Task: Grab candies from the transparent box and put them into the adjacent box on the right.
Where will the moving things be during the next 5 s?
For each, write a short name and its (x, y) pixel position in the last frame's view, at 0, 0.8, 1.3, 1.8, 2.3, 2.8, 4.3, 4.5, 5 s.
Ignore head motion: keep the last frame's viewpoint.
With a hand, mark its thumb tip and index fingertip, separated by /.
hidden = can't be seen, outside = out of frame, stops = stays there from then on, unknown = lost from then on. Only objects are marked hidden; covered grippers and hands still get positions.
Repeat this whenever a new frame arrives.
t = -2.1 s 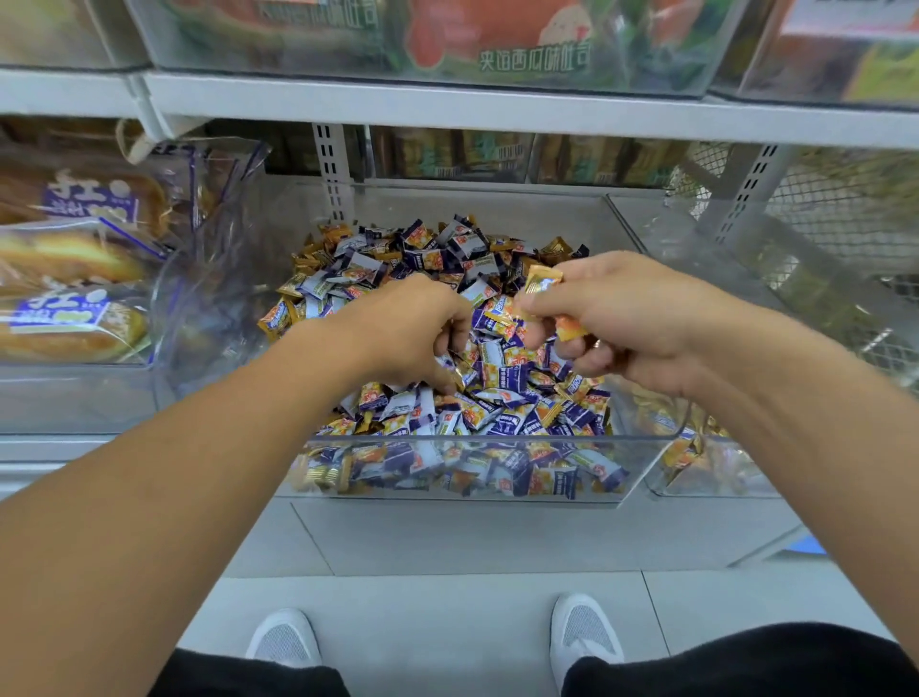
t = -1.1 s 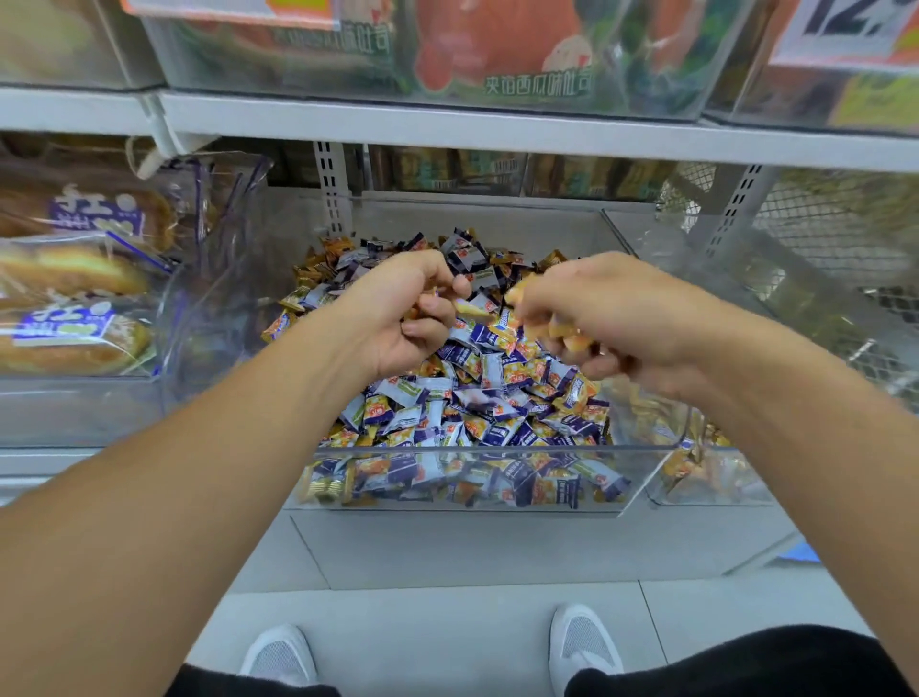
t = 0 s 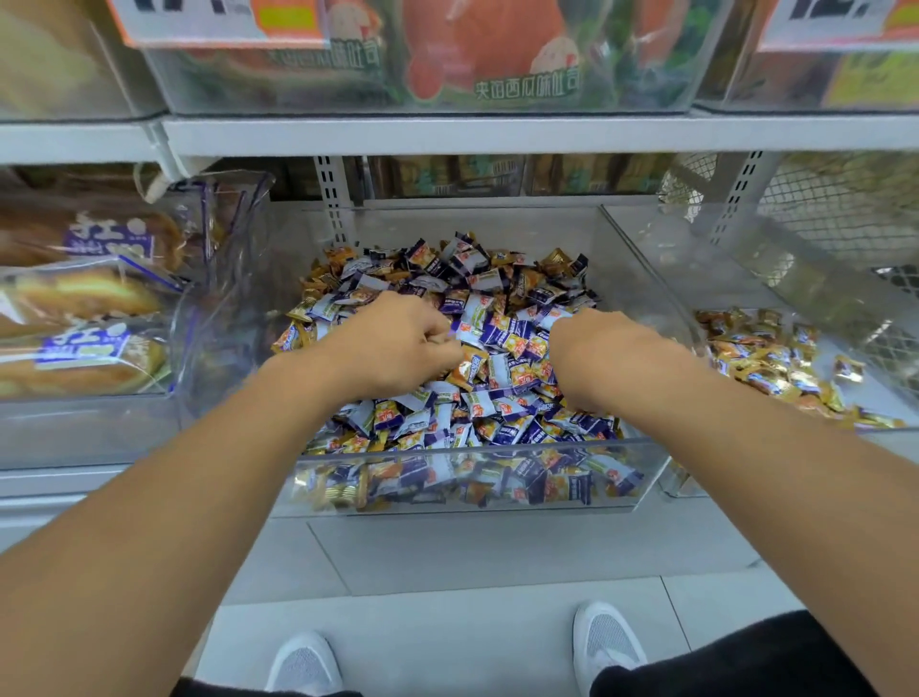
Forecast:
handful of gold-wrapped candies: hidden (731, 271) (876, 348) hidden hidden hidden hidden hidden hidden
handful of gold-wrapped candies: hidden (503, 288) (771, 281) hidden hidden hidden hidden hidden hidden
left hand: (451, 344)/(415, 353) (516, 257)/(512, 272) (804, 253)/(805, 267) (760, 225)/(758, 241) (477, 383)/(498, 349) (404, 290)/(388, 269) (350, 298)/(362, 283) (402, 374)/(403, 339) (404, 366)/(416, 335)
right hand: (589, 367)/(585, 375) (692, 246)/(701, 267) (854, 309)/(855, 314) (894, 229)/(793, 273) (529, 326)/(538, 300) (454, 292)/(463, 295) (430, 342)/(395, 291) (445, 388)/(420, 366) (445, 368)/(449, 347)

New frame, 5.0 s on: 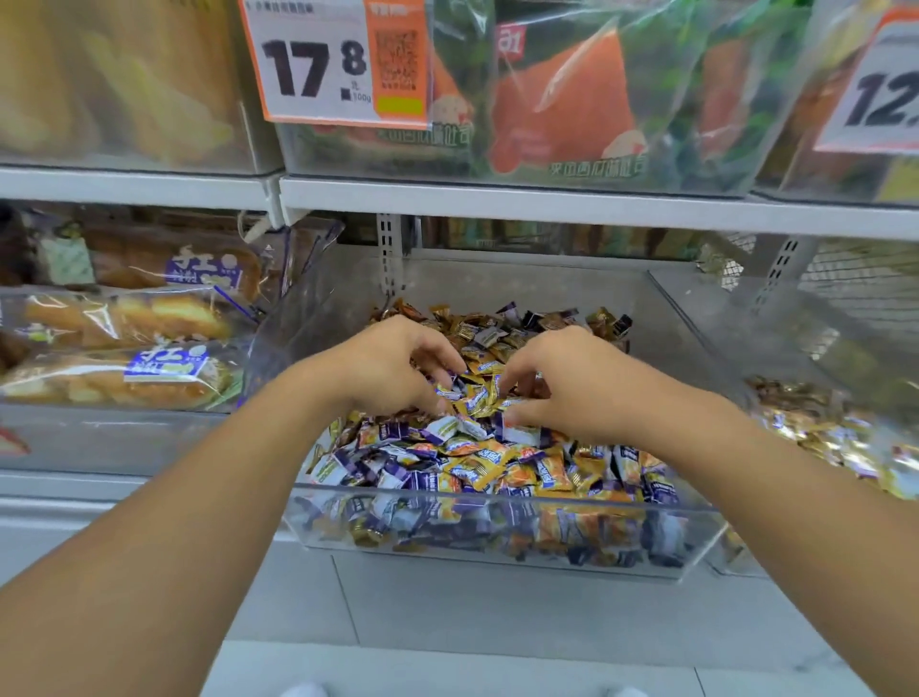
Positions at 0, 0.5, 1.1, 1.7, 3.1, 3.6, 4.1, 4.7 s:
handful of gold-wrapped candies: hidden (552, 354) hidden hidden hidden (767, 347) (913, 405) hidden
handful of gold-wrapped candies: hidden (440, 376) hidden hidden hidden (625, 332) (794, 320) hidden
left hand: (451, 410)/(464, 380) (450, 358)/(455, 338) (472, 421)/(438, 419) (421, 346)/(419, 380) (480, 386)/(448, 398) (647, 321)/(635, 340) (832, 317)/(810, 335) (747, 294)/(763, 296)
right hand: (493, 415)/(496, 394) (538, 332)/(520, 335) (519, 386)/(552, 392) (513, 333)/(544, 368) (512, 373)/(517, 387) (739, 326)/(738, 338) (892, 371)/(858, 372) (870, 344)/(839, 373)

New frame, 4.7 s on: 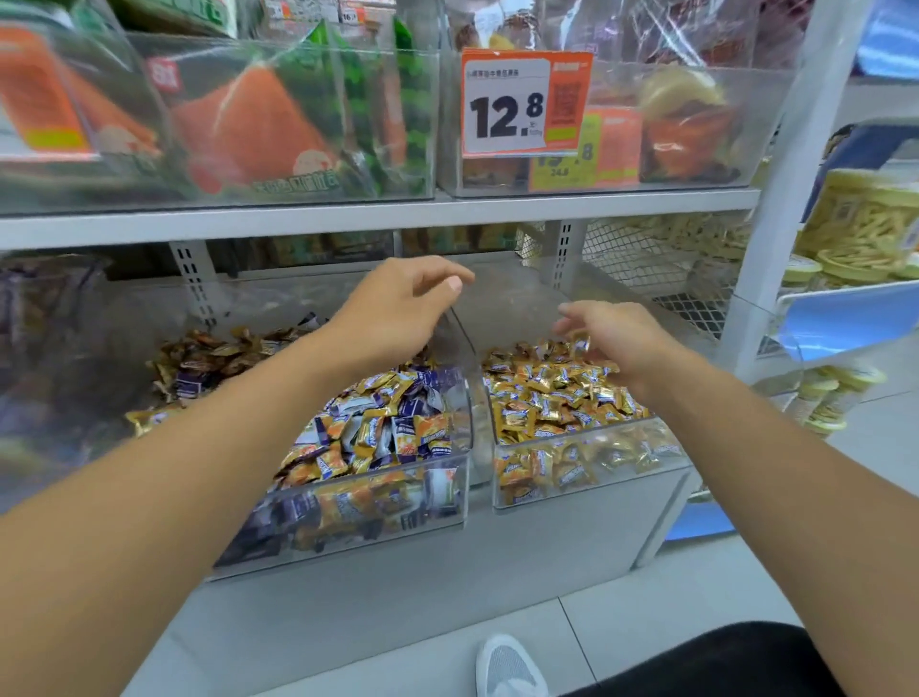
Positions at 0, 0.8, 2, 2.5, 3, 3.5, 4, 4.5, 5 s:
handful of gold-wrapped candies: hidden hidden (216, 343) hidden hidden hidden (215, 371) hidden hidden
left hand: (450, 276)/(472, 276) (270, 450)/(274, 425) (202, 340)/(220, 351) (251, 362)/(243, 368) (235, 348)/(231, 361) (265, 381)/(263, 383) (199, 344)/(218, 353) (273, 370)/(257, 346) (236, 374)/(230, 381)
right hand: (561, 301)/(553, 327) (316, 481)/(311, 415) (299, 408)/(324, 390) (295, 303)/(290, 326) (294, 320)/(301, 338) (284, 371)/(290, 375) (302, 317)/(292, 328) (272, 326)/(285, 332) (281, 395)/(287, 367)

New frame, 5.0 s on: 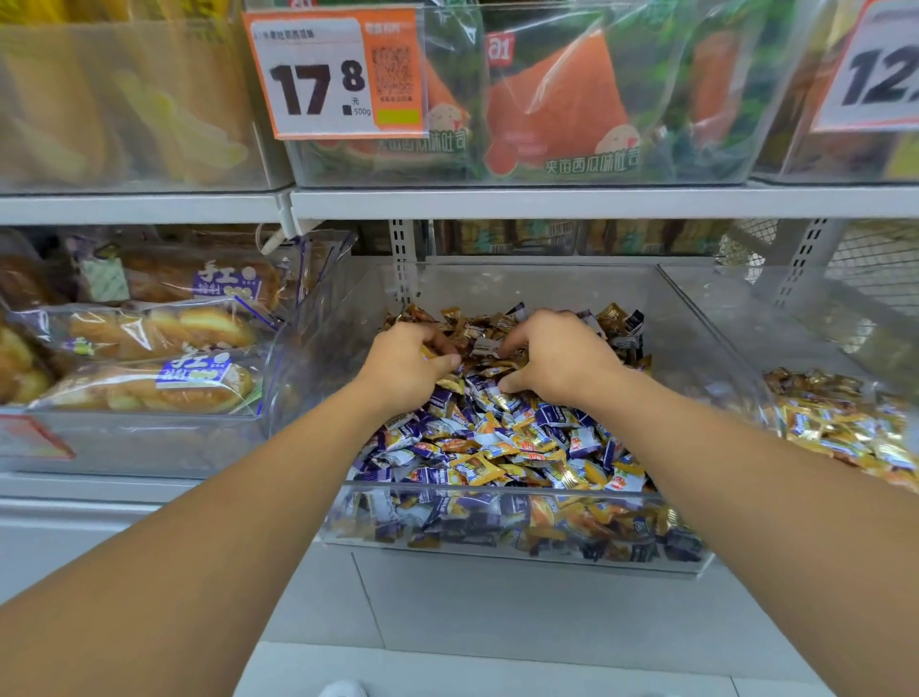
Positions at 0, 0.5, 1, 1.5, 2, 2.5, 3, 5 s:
handful of gold-wrapped candies: (539, 331) (547, 329) (587, 330) (642, 333) (723, 336) (649, 354) outside hidden
handful of gold-wrapped candies: hidden hidden hidden hidden hidden (498, 335) (831, 334) hidden
left hand: (457, 354)/(450, 360) (465, 369)/(452, 383) (458, 314)/(456, 312) (458, 339)/(438, 357) (469, 383)/(418, 386) (504, 311)/(505, 331) (874, 303)/(880, 321) (412, 322)/(422, 334)
right hand: (495, 382)/(500, 355) (530, 304)/(523, 313) (515, 338)/(519, 345) (506, 350)/(528, 340) (658, 296)/(656, 341) (615, 321)/(610, 359) outside/(883, 367) (444, 274)/(436, 329)

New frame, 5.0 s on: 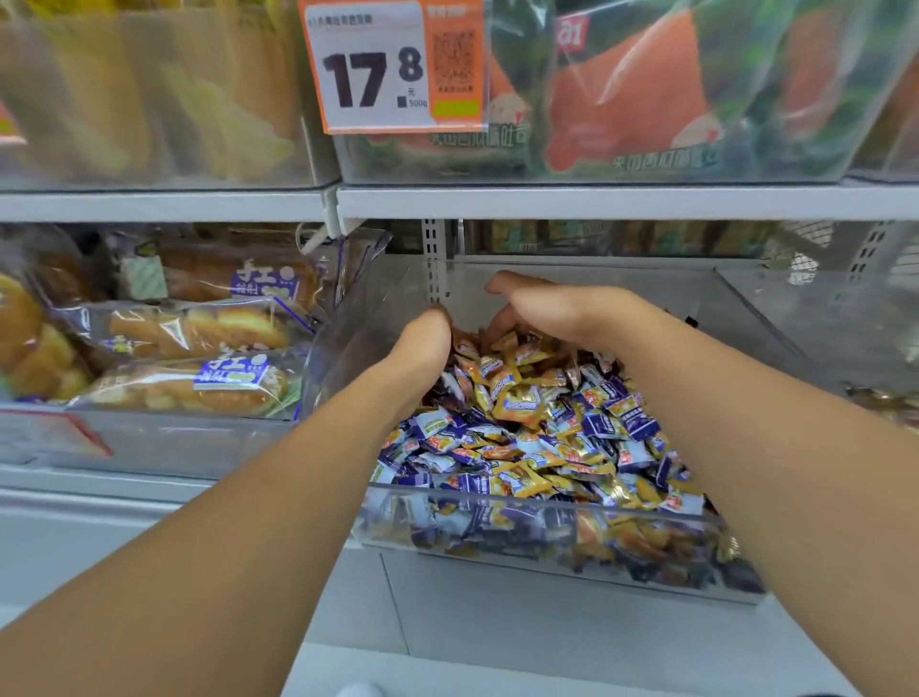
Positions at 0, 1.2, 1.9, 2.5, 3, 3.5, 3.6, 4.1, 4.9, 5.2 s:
handful of gold-wrapped candies: hidden (565, 363) (541, 371) (521, 378) (576, 347) hidden hidden hidden hidden hidden
handful of gold-wrapped candies: hidden (449, 370) (459, 352) (450, 348) (442, 343) (445, 338) (445, 337) (447, 332) hidden hidden
left hand: (451, 325)/(459, 337) (456, 349)/(467, 324) (466, 337)/(475, 349) (501, 437)/(477, 412) (454, 334)/(478, 319) (495, 449)/(473, 420) (496, 437)/(473, 425) (456, 321)/(484, 327) (512, 442)/(505, 401) (519, 424)/(491, 415)
right hand: (488, 276)/(476, 332) (569, 353)/(541, 362) (507, 453)/(567, 446) (501, 389)/(509, 377) (561, 325)/(533, 336) (515, 409)/(551, 396) (525, 405)/(547, 396) (516, 420)/(549, 405) (535, 422)/(556, 406) (561, 415)/(576, 410)

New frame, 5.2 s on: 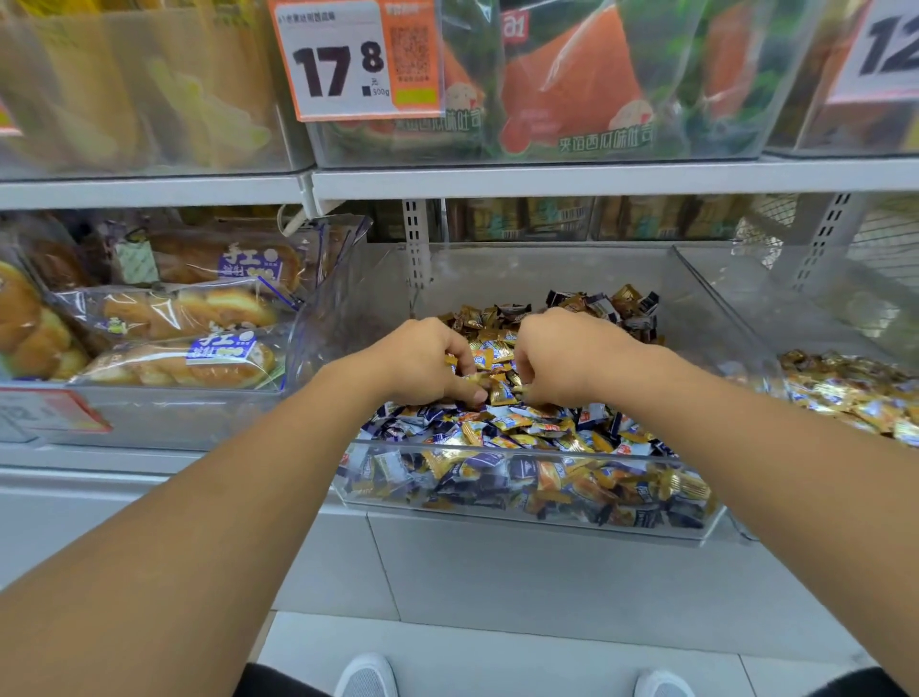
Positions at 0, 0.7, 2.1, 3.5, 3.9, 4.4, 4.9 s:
handful of gold-wrapped candies: hidden (437, 322) (833, 305) hidden hidden hidden hidden
handful of gold-wrapped candies: hidden hidden hidden hidden (538, 331) (564, 330) hidden
handful of gold-wrapped candies: hidden hidden hidden hidden (469, 314) (454, 306) (440, 299)
left hand: (489, 390)/(464, 384) (454, 294)/(461, 318) (848, 275)/(855, 294) (476, 365)/(469, 353) (474, 318)/(476, 322) (500, 376)/(495, 344) (438, 280)/(459, 296)
right hand: (527, 382)/(541, 376) (507, 333)/(524, 324) outside (528, 382)/(544, 370) (526, 313)/(524, 322) (527, 289)/(531, 310) (533, 354)/(553, 348)

